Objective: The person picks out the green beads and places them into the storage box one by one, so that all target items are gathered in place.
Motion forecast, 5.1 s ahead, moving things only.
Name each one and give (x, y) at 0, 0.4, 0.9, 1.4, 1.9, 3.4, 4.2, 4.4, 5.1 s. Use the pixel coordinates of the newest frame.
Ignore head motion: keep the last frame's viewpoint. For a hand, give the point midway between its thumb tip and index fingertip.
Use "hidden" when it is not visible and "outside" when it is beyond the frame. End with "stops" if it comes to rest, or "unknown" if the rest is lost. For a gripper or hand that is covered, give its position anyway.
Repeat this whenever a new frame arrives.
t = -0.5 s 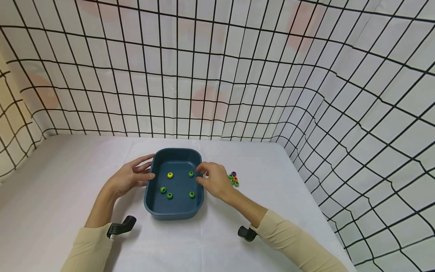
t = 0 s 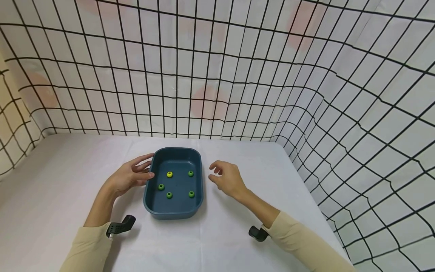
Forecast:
green bead: (236, 183) (236, 183) (236, 183) (236, 183) (236, 183) (235, 182) (227, 172) (223, 170) (208, 164)
right hand: (213, 172) (224, 175) (237, 178) (239, 181) (239, 182) (238, 183) (228, 172) (225, 170) (210, 165)

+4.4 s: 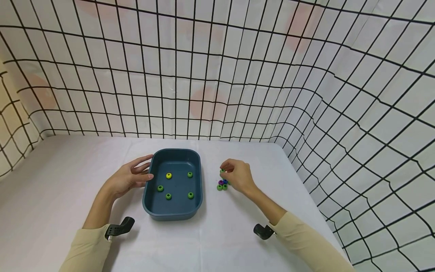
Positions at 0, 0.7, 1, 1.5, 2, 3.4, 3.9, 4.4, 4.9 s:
green bead: (222, 171) (208, 165) (200, 168) (196, 173) (198, 173) (163, 176) stops
right hand: (224, 171) (210, 166) (202, 168) (198, 173) (198, 174) (206, 171) (215, 173) (223, 178) (227, 184)

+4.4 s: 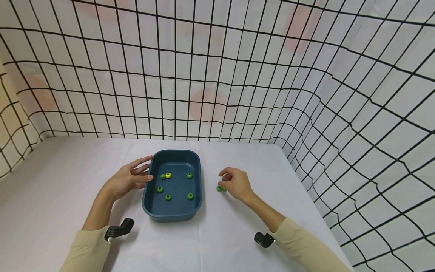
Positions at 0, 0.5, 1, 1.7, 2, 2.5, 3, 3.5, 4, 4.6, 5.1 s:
green bead: (224, 189) (224, 189) (225, 188) (225, 188) (226, 184) (217, 175) (206, 171) (197, 172) (197, 175) (166, 165) (166, 165)
right hand: (222, 179) (227, 185) (227, 188) (227, 188) (227, 185) (219, 176) (208, 171) (199, 172) (198, 175) (199, 174) (203, 173)

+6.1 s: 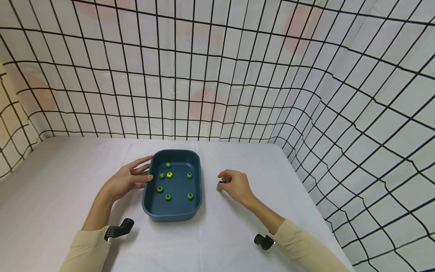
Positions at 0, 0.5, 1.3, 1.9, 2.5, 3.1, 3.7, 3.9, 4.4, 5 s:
green bead: (219, 188) (219, 188) (219, 188) (219, 189) (216, 180) (202, 174) (195, 175) (196, 175) (196, 175) (158, 180)
right hand: (221, 181) (222, 186) (222, 188) (222, 189) (218, 181) (204, 173) (198, 174) stops

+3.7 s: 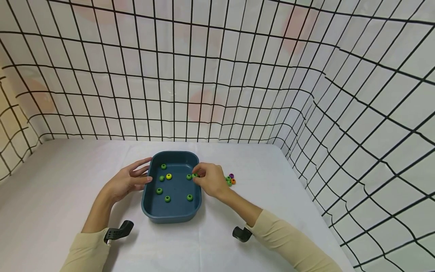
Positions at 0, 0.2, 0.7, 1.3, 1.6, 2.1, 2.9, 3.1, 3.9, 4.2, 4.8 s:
green bead: (194, 176) (195, 176) (196, 176) (157, 181) stops
right hand: (197, 175) (197, 175) (198, 175) (198, 175) (202, 173) (212, 174) (231, 181) (233, 182) stops

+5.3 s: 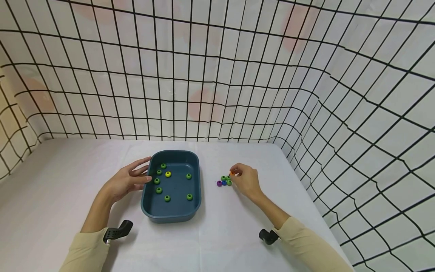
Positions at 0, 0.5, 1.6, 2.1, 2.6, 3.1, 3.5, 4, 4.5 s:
orange bead: (232, 175) (219, 170) (195, 176) (195, 177) (160, 210) stops
right hand: (234, 174) (221, 171) (198, 176) (197, 177) (197, 177) (200, 174) (210, 173) (221, 177) (226, 181)

